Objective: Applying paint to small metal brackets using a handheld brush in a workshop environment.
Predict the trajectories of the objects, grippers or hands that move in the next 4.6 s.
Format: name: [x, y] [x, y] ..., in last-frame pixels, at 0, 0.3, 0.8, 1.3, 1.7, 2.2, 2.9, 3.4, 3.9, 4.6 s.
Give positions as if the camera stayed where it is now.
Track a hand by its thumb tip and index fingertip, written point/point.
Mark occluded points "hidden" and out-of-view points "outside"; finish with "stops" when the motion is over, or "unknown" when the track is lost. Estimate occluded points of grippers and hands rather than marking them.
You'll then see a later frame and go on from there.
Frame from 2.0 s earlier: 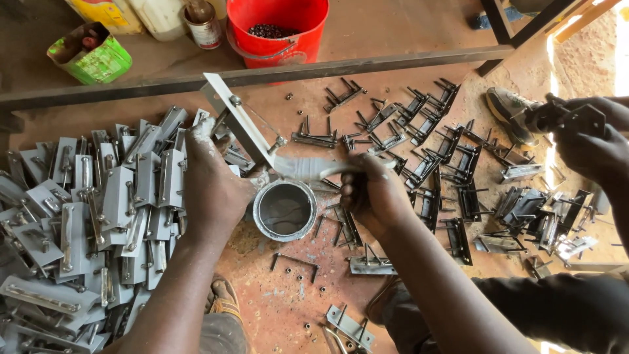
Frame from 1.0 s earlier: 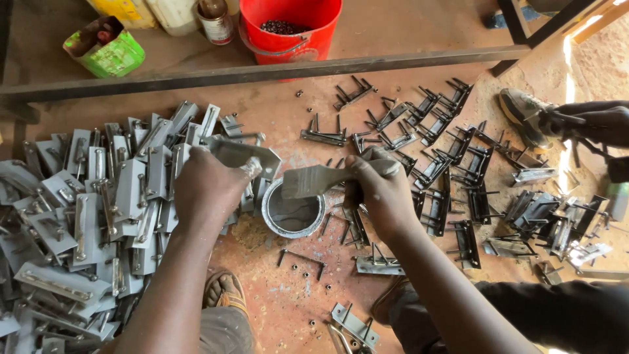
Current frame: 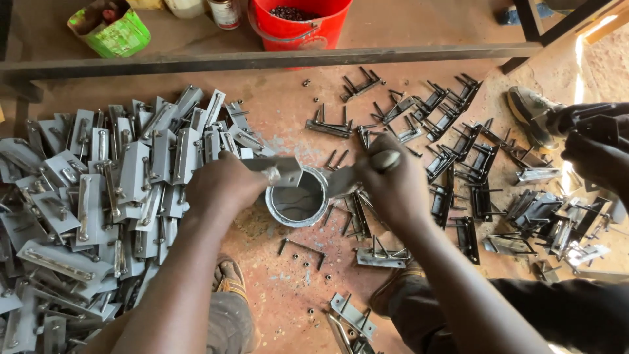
paint brush: [356, 174] [381, 194] [395, 194] [410, 193] [421, 193] [405, 155] [399, 153] [409, 109] [392, 193] [369, 204]
metal angle bracket: [270, 170] [266, 127] [294, 142] [309, 149] [301, 137] [313, 139] [299, 129] [327, 160] [310, 150] [324, 159]
flat metal strip with two bolts: [303, 248] [303, 248] [298, 243] hidden hidden hidden [472, 95] [557, 76] [384, 127] [355, 147]
left hand: [263, 178]/[236, 176] [267, 123]/[266, 162] [255, 129]/[283, 140] [262, 131]/[302, 180] [261, 137]/[303, 174] [278, 135]/[313, 174] [278, 128]/[309, 158] [319, 160]/[324, 187] [281, 140]/[309, 178] [316, 149]/[322, 181]
right hand: [356, 165]/[363, 165] [367, 182]/[363, 182] [312, 251]/[314, 247] [329, 239]/[329, 237] [400, 175]/[401, 172] [420, 126]/[420, 137] [403, 137]/[409, 142] [446, 93]/[441, 110] [387, 165]/[384, 168] [359, 178]/[364, 183]

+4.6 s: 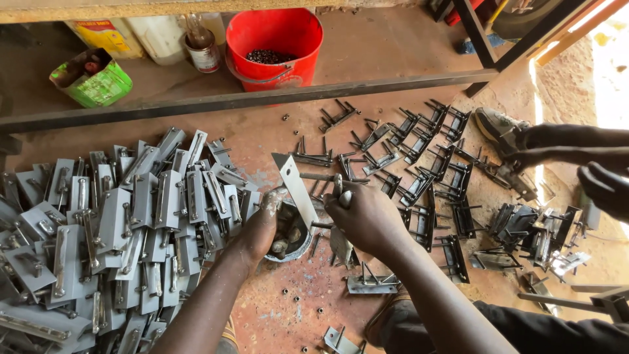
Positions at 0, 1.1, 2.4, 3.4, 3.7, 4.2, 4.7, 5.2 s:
paint brush: [342, 231] [329, 238] [361, 199] [356, 203] [362, 199] [362, 224] [361, 225] [351, 229]
flat metal strip with two bolts: [322, 178] [311, 191] [301, 183] [311, 180] [318, 178] [319, 178] [318, 178] [310, 181]
left hand: [288, 183]/[297, 212] [298, 198]/[309, 215] [271, 189]/[300, 220] [284, 180]/[307, 222] [275, 186]/[300, 224] [268, 181]/[300, 221] [272, 181]/[301, 217] [273, 178]/[290, 211]
right hand: [330, 207]/[337, 211] [314, 219]/[323, 209] [327, 192]/[323, 183] [324, 189]/[324, 183] [330, 186]/[333, 185] [324, 187]/[327, 197] [323, 186]/[325, 200] [314, 193]/[317, 199]

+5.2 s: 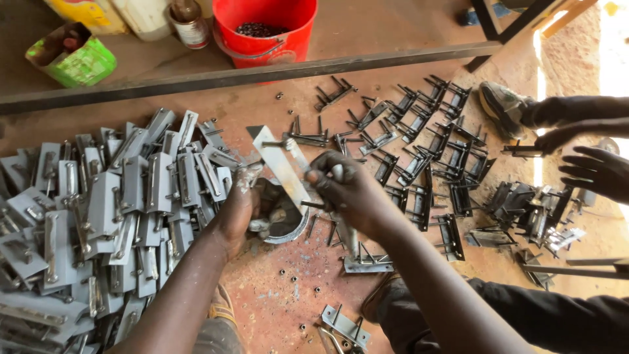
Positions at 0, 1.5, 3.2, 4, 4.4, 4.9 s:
paint brush: [345, 211] hidden hidden [348, 266] [358, 252] [362, 248]
flat metal strip with two bolts: [302, 162] [286, 180] hidden hidden hidden hidden
left hand: [262, 159]/[282, 194] [266, 166]/[298, 195] outside outside [330, 228]/[316, 211] [308, 201]/[296, 194]
right hand: [307, 175]/[310, 181] [293, 198]/[295, 173] [50, 139]/[23, 138] [346, 191]/[333, 190] [368, 208]/[368, 212] [339, 235]/[348, 236]

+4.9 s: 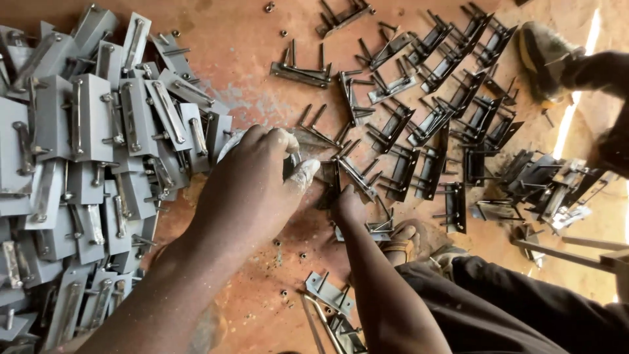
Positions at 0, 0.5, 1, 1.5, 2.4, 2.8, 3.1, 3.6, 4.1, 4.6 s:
paint brush: [369, 230] [383, 231] [405, 233] [384, 230] [301, 185] [261, 173] [264, 170] [271, 162] [315, 139] [305, 90]
metal angle bracket: [333, 184] [336, 222] [388, 115] [358, 92] [121, 10] [73, 9] [64, 4] [105, 24] [174, 52] [222, 83]
left hand: [307, 172]/[289, 158] [300, 205]/[299, 191] [350, 205]/[327, 211] [324, 139]/[321, 141] [82, 39]/[131, 51] [28, 37]/[98, 47] [14, 31]/[87, 41] [37, 49]/[106, 53] [119, 68]/[141, 72] [126, 87]/[157, 91]
right hand: [333, 197]/[343, 199] [340, 218]/[347, 224] [374, 145]/[384, 142] [346, 143]/[359, 137] [309, 180]/[307, 167] [263, 176]/[261, 180] [261, 173]/[264, 175] [297, 164]/[300, 151] [351, 113]/[335, 122] [360, 67]/[332, 86]

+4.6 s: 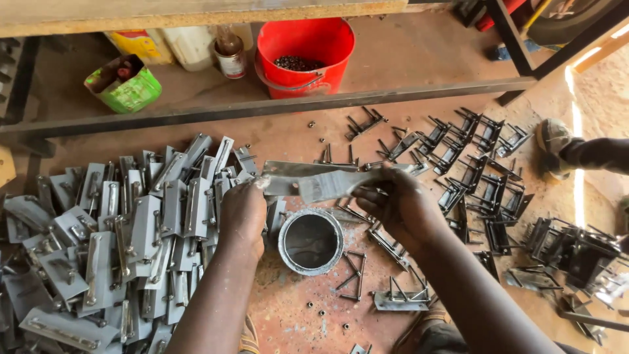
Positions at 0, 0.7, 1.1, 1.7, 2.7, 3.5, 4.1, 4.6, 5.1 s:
paint brush: [352, 180] [358, 181] [382, 182] [384, 148] [329, 187] [339, 172] [339, 171] [391, 149] [384, 148]
metal angle bracket: [305, 179] [315, 185] [308, 185] [297, 178] [313, 192] [318, 185] [309, 180] [313, 171] [306, 171]
left hand: [260, 184]/[266, 185] [276, 194]/[280, 198] [273, 185]/[278, 188] [270, 185]/[272, 188] [291, 196]/[298, 202] [287, 192]/[293, 195] [280, 192]/[289, 196] [281, 193]/[288, 201] [273, 190]/[282, 198]
right hand: [385, 165]/[368, 176] [385, 167]/[377, 171] [404, 163]/[400, 169] [418, 149]/[411, 142] [339, 201]/[337, 195] [362, 173]/[359, 163] [360, 171]/[359, 159] [412, 148]/[414, 138] [415, 143]/[413, 134]

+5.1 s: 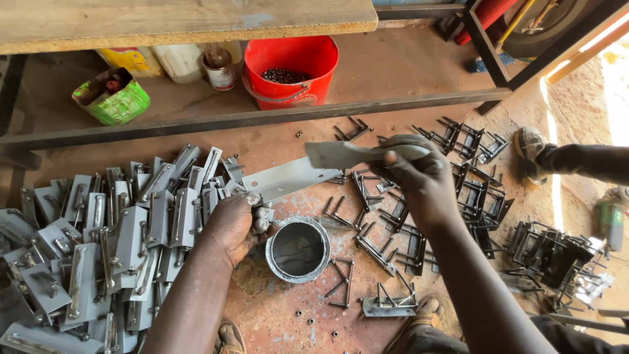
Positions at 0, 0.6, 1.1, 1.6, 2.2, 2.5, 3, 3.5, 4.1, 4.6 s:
paint brush: [361, 154] [361, 158] [344, 176] [373, 156] [404, 147] [395, 148] [384, 151] [372, 159] [334, 191] [363, 181]
metal angle bracket: [290, 178] [291, 180] [295, 180] [291, 176] [287, 182] [278, 208] [278, 199] [289, 218] [303, 207] [295, 200]
left hand: [257, 197]/[267, 205] [260, 197]/[268, 205] [262, 192]/[271, 199] [260, 193]/[268, 199] [263, 200]/[265, 196] [255, 215]/[259, 202] [250, 216]/[252, 209] [253, 220]/[249, 209] [273, 205]/[269, 198] [260, 200]/[256, 194]
right hand: [388, 149]/[387, 141] [388, 152]/[387, 144] [373, 160]/[372, 160] [403, 148]/[401, 144] [423, 144]/[423, 138] [416, 141]/[417, 139] [405, 145]/[405, 143] [397, 149]/[393, 150] [356, 170]/[356, 174] [375, 172]/[377, 169]

